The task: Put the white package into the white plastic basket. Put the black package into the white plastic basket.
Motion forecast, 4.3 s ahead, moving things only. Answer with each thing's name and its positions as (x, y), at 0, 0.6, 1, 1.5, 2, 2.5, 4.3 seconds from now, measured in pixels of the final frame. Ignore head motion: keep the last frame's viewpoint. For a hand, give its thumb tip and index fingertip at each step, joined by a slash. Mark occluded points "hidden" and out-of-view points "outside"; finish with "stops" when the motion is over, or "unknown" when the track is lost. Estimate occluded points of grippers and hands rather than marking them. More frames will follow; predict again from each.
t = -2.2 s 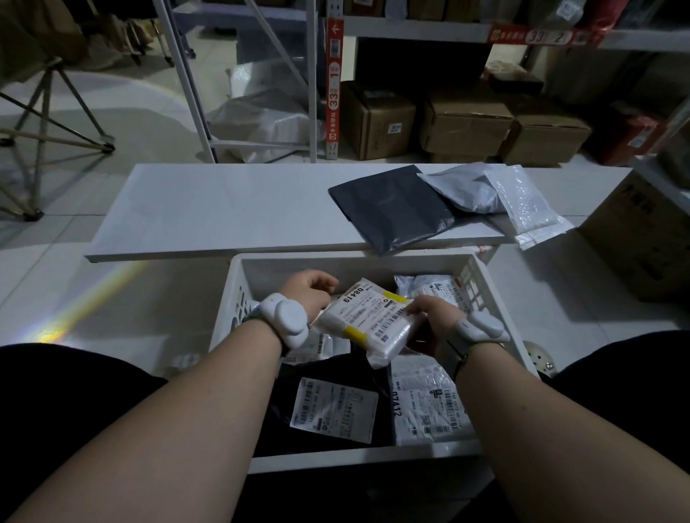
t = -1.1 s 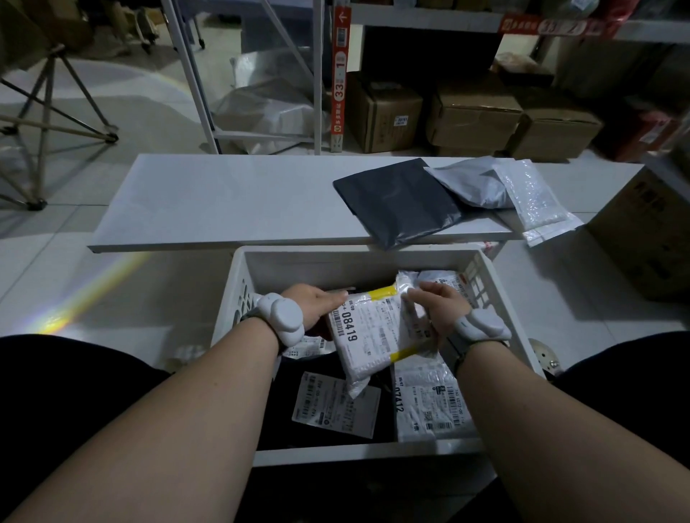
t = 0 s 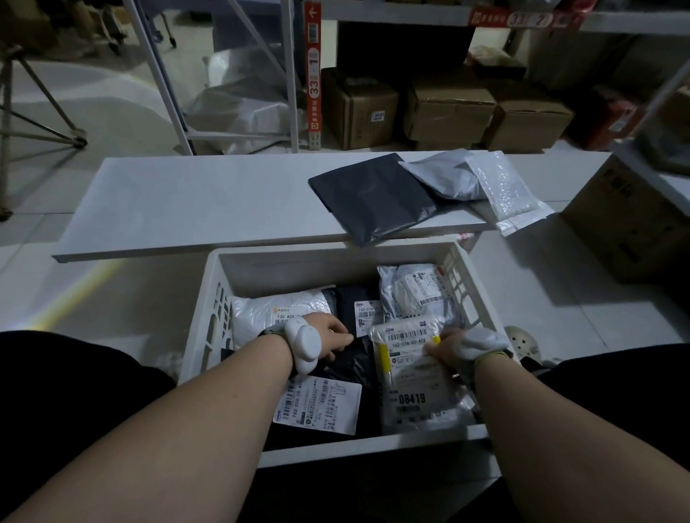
white package with yellow stripes: (414, 372) (416, 385) stops
black package: (373, 195) (373, 195) (373, 195) (373, 195) (373, 195) (374, 190) (324, 229)
left hand: (349, 335)/(346, 336) (348, 339)/(345, 343) (348, 337)/(347, 333) (339, 324)/(341, 324) (367, 229)/(361, 225) (383, 236)/(377, 216) (296, 232)/(274, 242)
right hand: (422, 337)/(442, 332) (438, 359)/(445, 351) (422, 336)/(421, 324) (415, 306)/(415, 307) (420, 215)/(416, 208) (403, 229)/(401, 208) (374, 255)/(372, 247)

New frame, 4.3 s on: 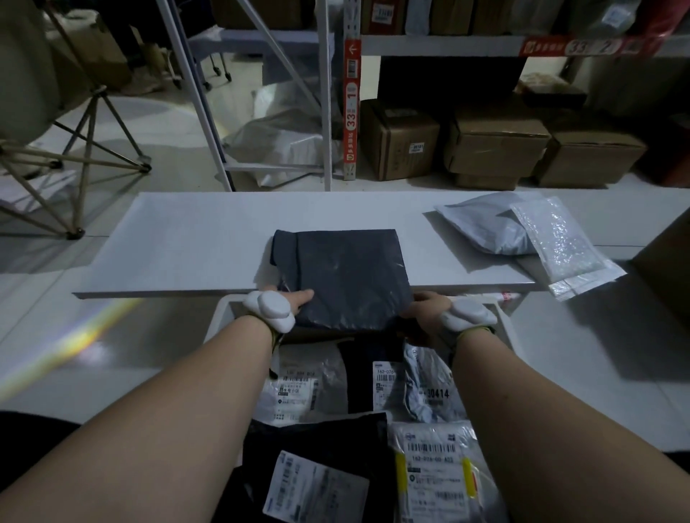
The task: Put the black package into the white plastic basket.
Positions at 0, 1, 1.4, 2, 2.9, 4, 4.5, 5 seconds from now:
black package: (343, 278) (374, 354) (391, 345) (385, 328) (364, 367) (386, 394) (338, 400) (309, 394)
left hand: (310, 284)/(289, 290) (313, 375)/(302, 349) (313, 404)/(344, 330) (308, 350)/(352, 331) (302, 371)/(301, 349) (308, 440)/(315, 382) (265, 396)/(274, 381) (251, 381)/(255, 354)
right hand: (396, 315)/(395, 305) (402, 342)/(418, 335) (427, 340)/(427, 346) (471, 317)/(432, 324) (416, 371)/(422, 350) (451, 386)/(458, 373) (384, 374)/(387, 351) (363, 383)/(369, 359)

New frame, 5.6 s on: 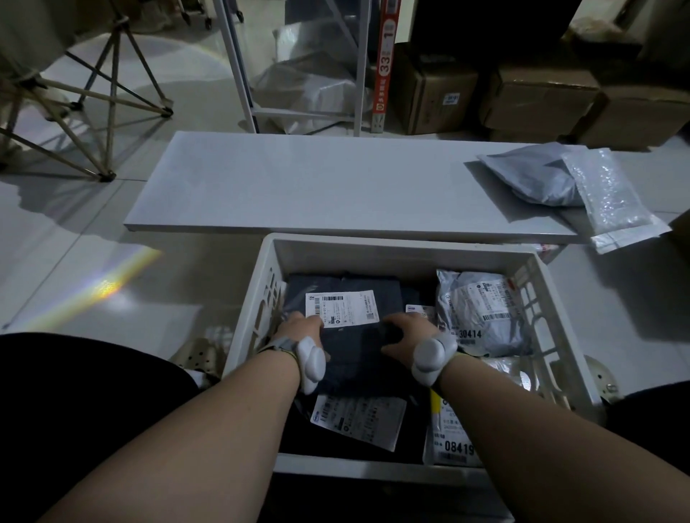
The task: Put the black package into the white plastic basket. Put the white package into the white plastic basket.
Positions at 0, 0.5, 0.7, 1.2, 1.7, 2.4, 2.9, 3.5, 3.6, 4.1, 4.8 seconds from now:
black package: (347, 334) (348, 332) (349, 332) (363, 348) stops
white bubble mailer: (609, 196) (609, 196) (609, 196) (609, 196) (609, 196) (603, 176) (592, 181) (557, 191) (551, 191) (459, 238) (411, 265)
left hand: (328, 356)/(315, 323) (330, 369)/(316, 337) (336, 360)/(321, 338) (355, 284)/(350, 273) (433, 209)/(431, 200) (540, 186)/(530, 177) (553, 192)/(543, 174) (558, 198)/(542, 196) (547, 196)/(535, 194) (428, 235)/(432, 228) (391, 297)/(386, 283)
right hand: (381, 346)/(380, 318) (380, 360)/(376, 334) (382, 359)/(379, 335) (420, 288)/(424, 287) (513, 217)/(505, 229) (577, 210)/(599, 198) (589, 206)/(604, 202) (560, 196)/(579, 200) (555, 194)/(573, 196) (482, 257)/(480, 249) (434, 286)/(435, 280)

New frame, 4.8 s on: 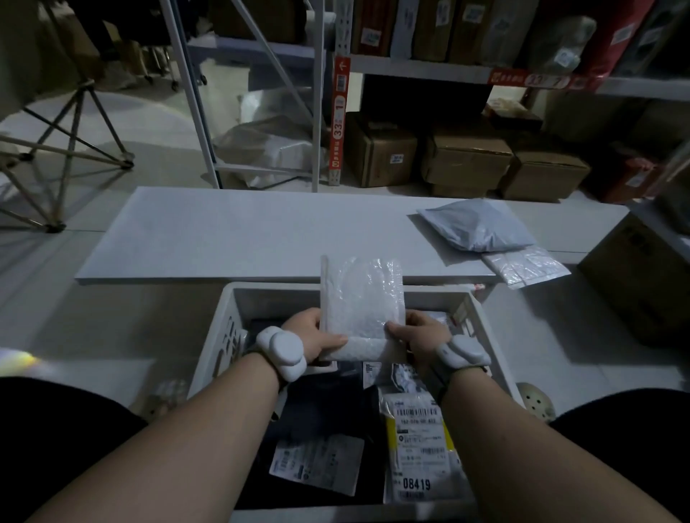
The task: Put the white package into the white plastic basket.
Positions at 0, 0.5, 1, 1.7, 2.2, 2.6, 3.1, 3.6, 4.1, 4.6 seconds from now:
white bubble mailer: (362, 307) (354, 312) (356, 328) (369, 330) (359, 325) (354, 326) (353, 336) (354, 330) (358, 315) (360, 319)
left hand: (345, 339)/(340, 326) (335, 340)/(334, 323) (348, 371)/(334, 343) (330, 365)/(360, 318) (337, 320)/(337, 326) (329, 318)/(333, 324) (314, 305)/(326, 315) (317, 322)/(317, 327) (326, 346)/(323, 334) (331, 356)/(329, 340)
right hand: (383, 326)/(383, 320) (369, 356)/(373, 344) (369, 332)/(370, 336) (374, 336)/(379, 335) (404, 320)/(387, 335) (386, 325)/(385, 335) (389, 333)/(387, 327) (403, 319)/(425, 320) (361, 358)/(367, 340) (359, 368)/(365, 347)

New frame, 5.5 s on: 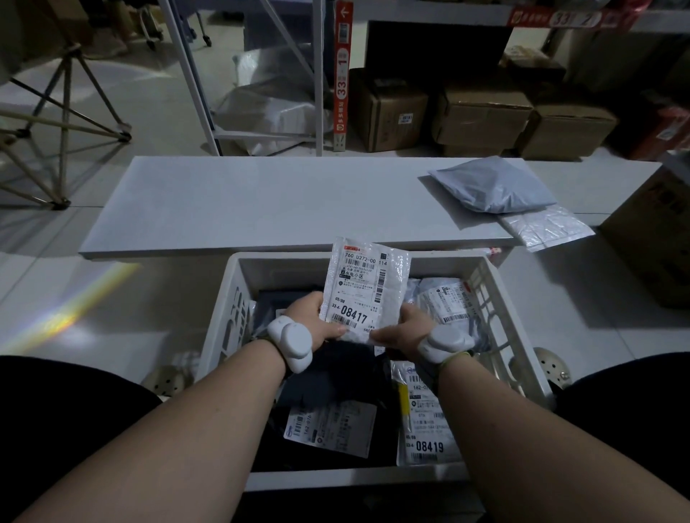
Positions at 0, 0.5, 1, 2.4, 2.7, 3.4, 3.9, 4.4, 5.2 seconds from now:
white bubble mailer: (365, 290) (403, 279) (370, 312) (377, 330) stops
puffy grayish-white package: (492, 185) (492, 185) (492, 185) (492, 185) (492, 185) (492, 185) (491, 182) (492, 185) (440, 204)
left hand: (344, 329)/(338, 307) (315, 302)/(315, 294) (337, 330)/(342, 315) (348, 315)/(359, 310) (359, 257)/(379, 252) (469, 203)/(469, 202) (496, 199)/(491, 211) (487, 201)/(486, 203) (413, 189)/(424, 188)
right hand: (371, 335)/(378, 320) (420, 315)/(415, 301) (391, 340)/(392, 329) (408, 314)/(401, 305) (441, 253)/(435, 246) unknown

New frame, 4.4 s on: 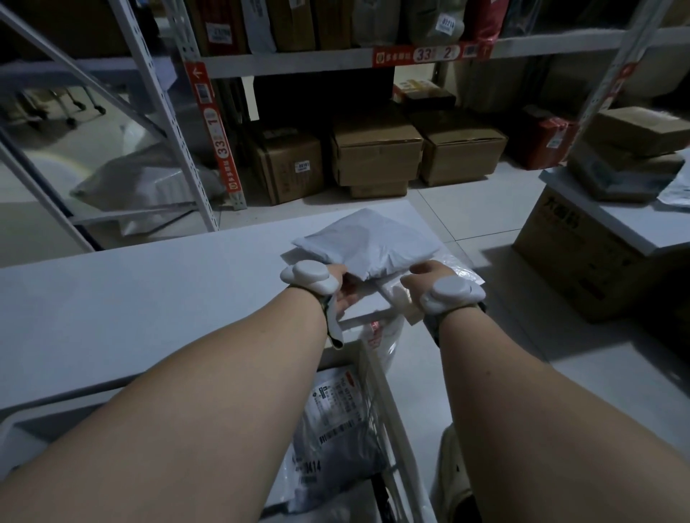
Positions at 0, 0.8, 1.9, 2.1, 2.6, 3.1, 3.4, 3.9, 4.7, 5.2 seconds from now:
puffy grayish-white package: (364, 245) (285, 292) (237, 414) (238, 421) (225, 448) (205, 443) (181, 459) (179, 459) (170, 408) (177, 470)
left hand: (350, 272)/(355, 272) (227, 292)/(237, 289) (93, 464)/(92, 458) (102, 470)/(103, 462) outside/(142, 441) (110, 508)/(119, 477) (106, 478)/(93, 494) (97, 464)/(78, 508) (96, 463)/(134, 451) (111, 500)/(113, 468)
right hand: (409, 281)/(412, 274) (326, 253)/(354, 252) (241, 411)/(305, 401) (247, 439)/(290, 425) (253, 447)/(236, 469) (287, 415)/(239, 457) (257, 427)/(256, 443) (185, 492)/(210, 473) (172, 486)/(167, 473) (196, 471)/(274, 401)

